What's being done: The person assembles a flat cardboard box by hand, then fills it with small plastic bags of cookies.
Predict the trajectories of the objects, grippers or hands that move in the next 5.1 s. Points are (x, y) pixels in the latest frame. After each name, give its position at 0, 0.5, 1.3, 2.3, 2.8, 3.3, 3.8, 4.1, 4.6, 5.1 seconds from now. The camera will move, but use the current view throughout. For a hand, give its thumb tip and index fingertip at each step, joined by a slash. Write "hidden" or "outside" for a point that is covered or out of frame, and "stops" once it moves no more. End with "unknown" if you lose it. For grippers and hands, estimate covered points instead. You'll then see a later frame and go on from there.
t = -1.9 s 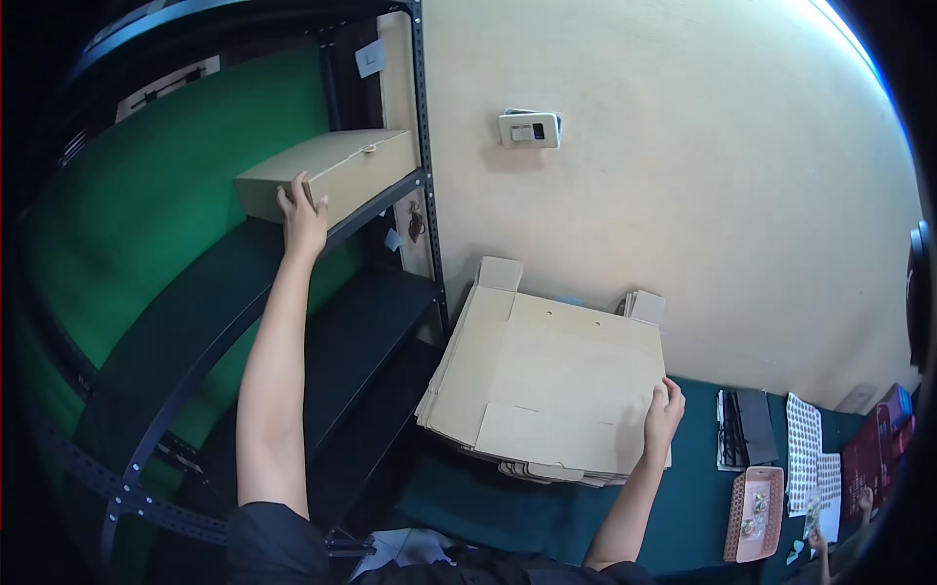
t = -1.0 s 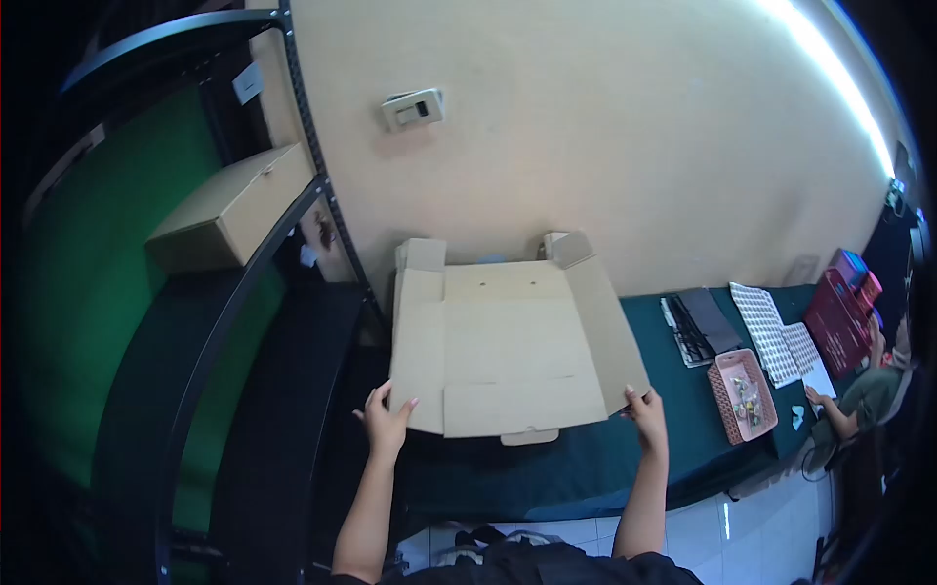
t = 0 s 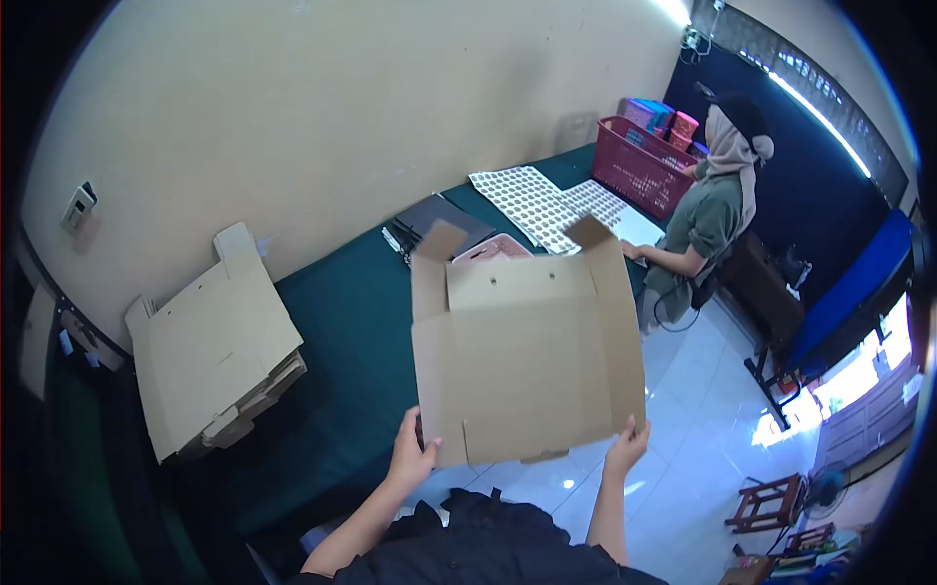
brown cardboard folding box: (527, 358) (435, 318) (388, 327) (385, 291) (373, 317) (380, 311) (380, 306) (380, 316) (379, 297) (381, 285)
left hand: (425, 474)/(411, 446) (359, 400)/(348, 387) (405, 395)/(390, 383) (423, 463)/(426, 447) (366, 447)/(351, 440) (386, 433)/(370, 415) (364, 418)/(358, 409) (357, 486)/(328, 467) (370, 406)/(364, 399) (399, 417)/(404, 393)
right hand: (634, 446)/(635, 442) (543, 345)/(550, 334) (483, 325)/(489, 303) (456, 192)/(439, 192) (452, 317)/(445, 300) (484, 333)/(480, 327) (509, 365)/(491, 357) (505, 379)/(492, 374) (497, 343)/(488, 345) (497, 305)/(490, 303)

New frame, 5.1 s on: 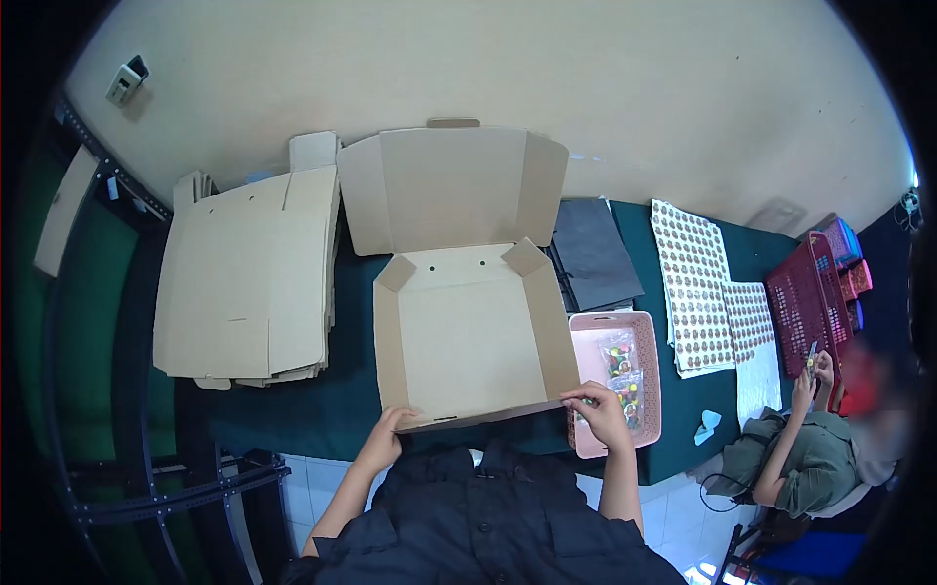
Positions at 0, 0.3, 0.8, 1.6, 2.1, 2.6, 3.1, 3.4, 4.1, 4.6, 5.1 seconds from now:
clear bag of colorful cookies: (630, 401) (630, 401) (630, 401) (630, 401) (630, 401) (628, 402) (550, 374) (495, 378) (491, 406) (509, 416) (456, 414)
left hand: (396, 437)/(416, 417) (406, 426)/(407, 413) (392, 448)/(409, 438) (417, 439)/(411, 425) (418, 439)/(413, 422) (409, 393)/(412, 389) (503, 380)/(504, 364) (488, 375)/(489, 360) (473, 396)/(475, 381) (491, 400)/(487, 383) (464, 416)/(451, 380)
right hand: (569, 406)/(564, 398) (555, 412)/(552, 399) (561, 425)/(563, 385) (497, 430)/(495, 399) (483, 436)/(487, 418) (628, 401)/(646, 389) (553, 371)/(549, 360) (500, 373)/(497, 359) (498, 400)/(490, 381) (512, 400)/(501, 384) (470, 397)/(463, 388)

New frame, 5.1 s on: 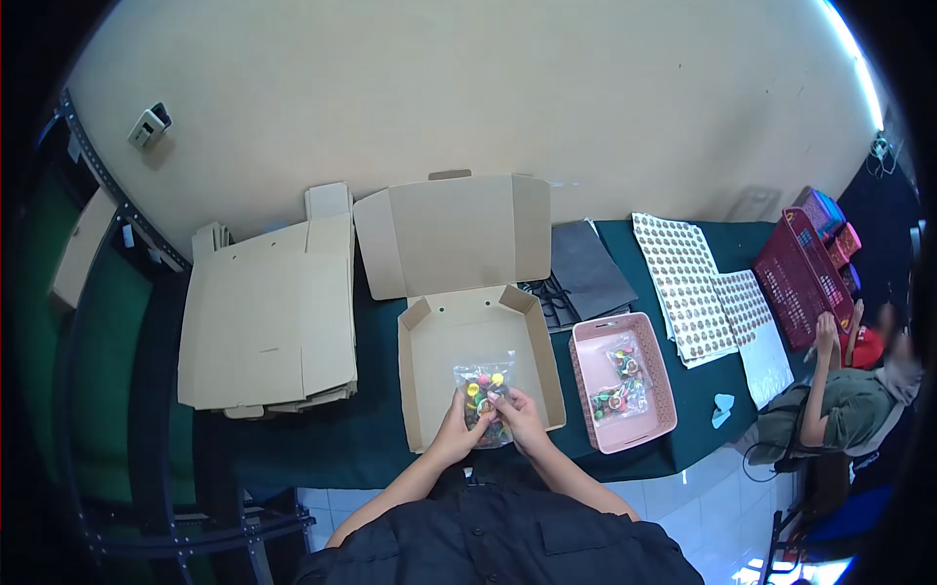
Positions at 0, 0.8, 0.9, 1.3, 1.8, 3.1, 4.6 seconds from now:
clear bag of colorful cookies: (485, 399) (464, 400) (462, 400) (464, 398) (470, 403) (465, 438) (449, 435)
left hand: (490, 414)/(474, 384) (458, 404)/(459, 388) (452, 400)/(457, 390) (461, 406)/(457, 388) (475, 424)/(463, 390) (446, 412)/(459, 408) (422, 398)/(438, 392)
right hand: (494, 396)/(486, 390) (471, 400)/(467, 390) (468, 404)/(463, 391) (471, 396)/(465, 391) (473, 396)/(467, 392) (490, 404)/(482, 404) (473, 393)/(464, 406)

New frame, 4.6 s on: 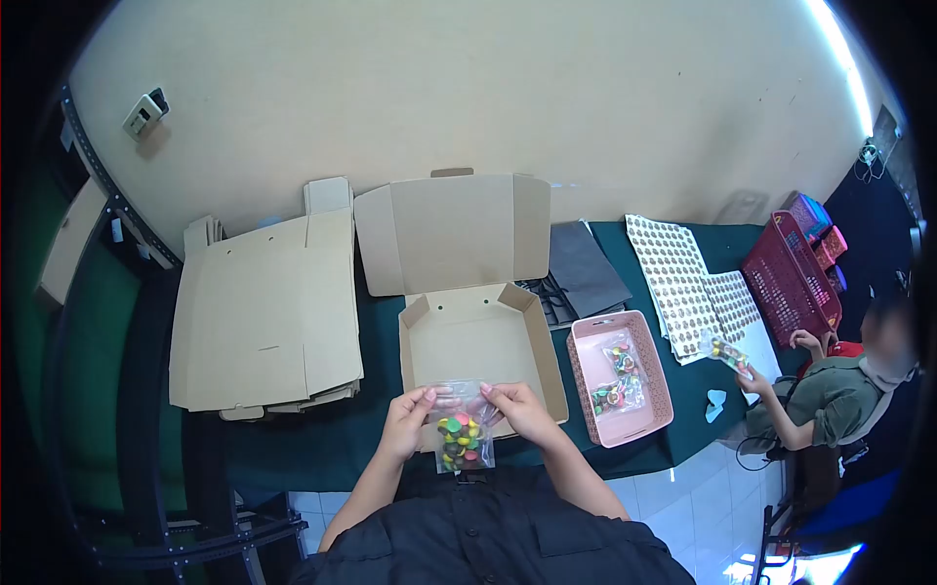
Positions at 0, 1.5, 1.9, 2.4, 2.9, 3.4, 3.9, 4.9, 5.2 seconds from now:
clear bag of colorful cookies: (461, 431) (434, 398) stops
clear bag of colorful cookies: (725, 352) (725, 352) (645, 372) (482, 356) (466, 370) (471, 380) (479, 400) (483, 422) (474, 434)
left hand: (435, 395)/(449, 389) (413, 424)/(405, 400) (412, 418)/(399, 388) (471, 385)/(466, 374) (461, 389)/(464, 379) (463, 395)/(460, 383) (488, 415)/(476, 387) (495, 431)/(479, 393) (490, 423)/(478, 394)
right hand: (485, 389)/(475, 403) (573, 374)/(586, 363) (616, 384)/(635, 387) (482, 387)/(496, 369) (483, 393)/(471, 389) (487, 389)/(479, 387) (491, 392)/(485, 389) (501, 392)/(495, 387) (505, 393)/(502, 394)

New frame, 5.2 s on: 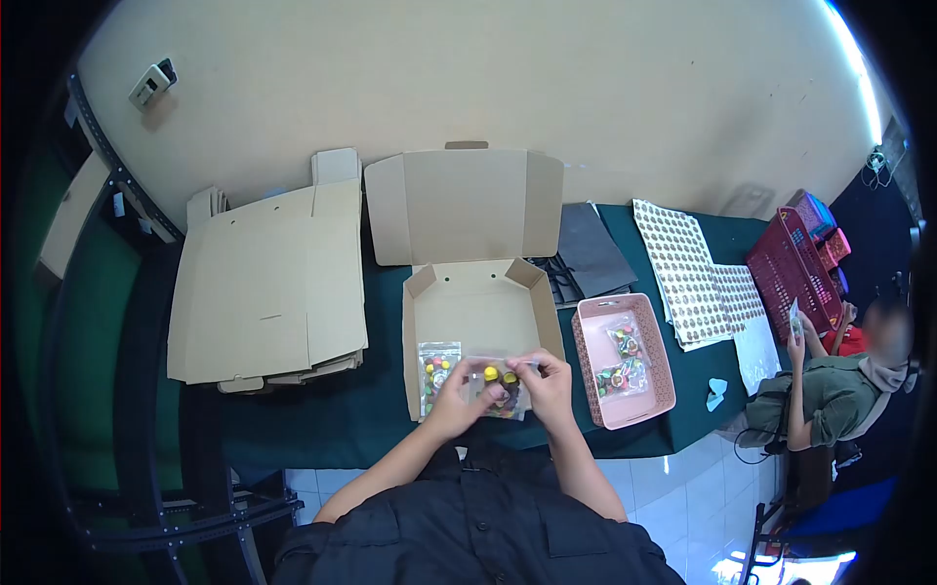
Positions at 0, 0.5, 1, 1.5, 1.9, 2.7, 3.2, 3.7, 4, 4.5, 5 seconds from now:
clear bag of colorful cookies: (498, 389) (478, 410) (477, 357) (497, 391) (509, 388) (478, 377) (499, 390) (502, 396) (486, 375) (485, 380) (472, 382)
left hand: (499, 393)/(487, 363) (460, 379)/(471, 375) (487, 392)/(475, 350) (463, 371)/(457, 373) (453, 370)/(451, 356) (453, 375)/(454, 367) (491, 410)/(481, 376) (457, 374)/(465, 369) (428, 352)/(436, 337) (441, 385)/(438, 368) (448, 396)/(435, 378)
right hand: (515, 362)/(512, 364) (504, 383)/(493, 383) (477, 376)/(480, 351) (495, 363)/(474, 362) (517, 350)/(494, 357) (478, 379)/(468, 373) (508, 359)/(495, 361) (512, 375)/(504, 380) (495, 395)/(491, 381) (491, 391)/(494, 389) (597, 357)/(606, 344)

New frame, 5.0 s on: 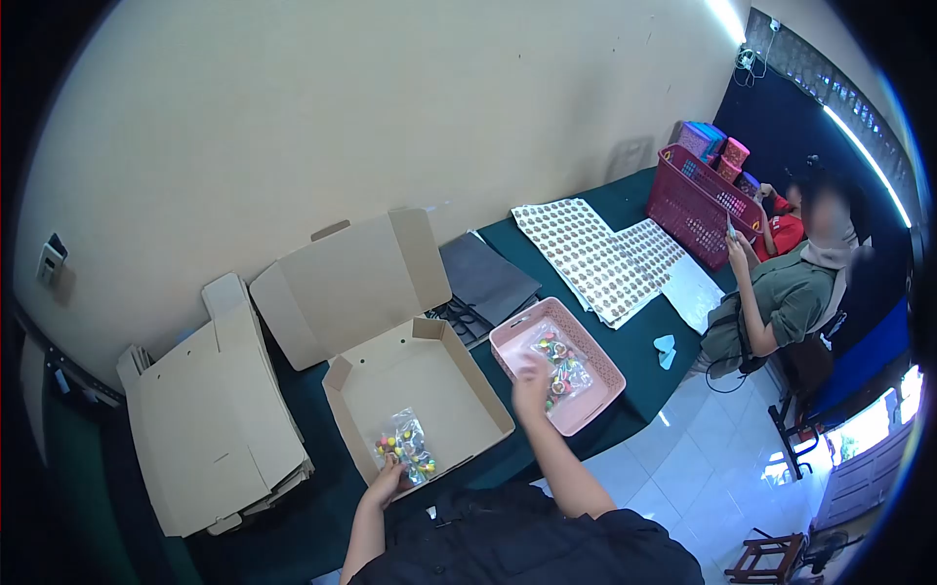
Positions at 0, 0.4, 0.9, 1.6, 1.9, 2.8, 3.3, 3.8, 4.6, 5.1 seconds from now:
clear bag of colorful cookies: (564, 385) (558, 387) (483, 375) (402, 440) (408, 443) (430, 474) (393, 449) (412, 470) (416, 471) (404, 452)
left hand: (404, 464)/(388, 452) (418, 474)/(387, 449) (406, 450)/(407, 442) (404, 445)/(403, 432) (397, 448)/(399, 435) (397, 454)/(397, 439) (405, 464)/(393, 430) (396, 456)/(404, 453) (392, 460)/(392, 459) (370, 451)/(375, 450)
right hand: (523, 377)/(526, 361) (555, 386)/(589, 380) (486, 388)/(495, 367) (414, 443)/(404, 439) (419, 439)/(407, 447) (430, 451)/(423, 458) (409, 457)/(393, 432) (408, 448)/(397, 446) (426, 440)/(417, 438) (429, 435)/(424, 439)

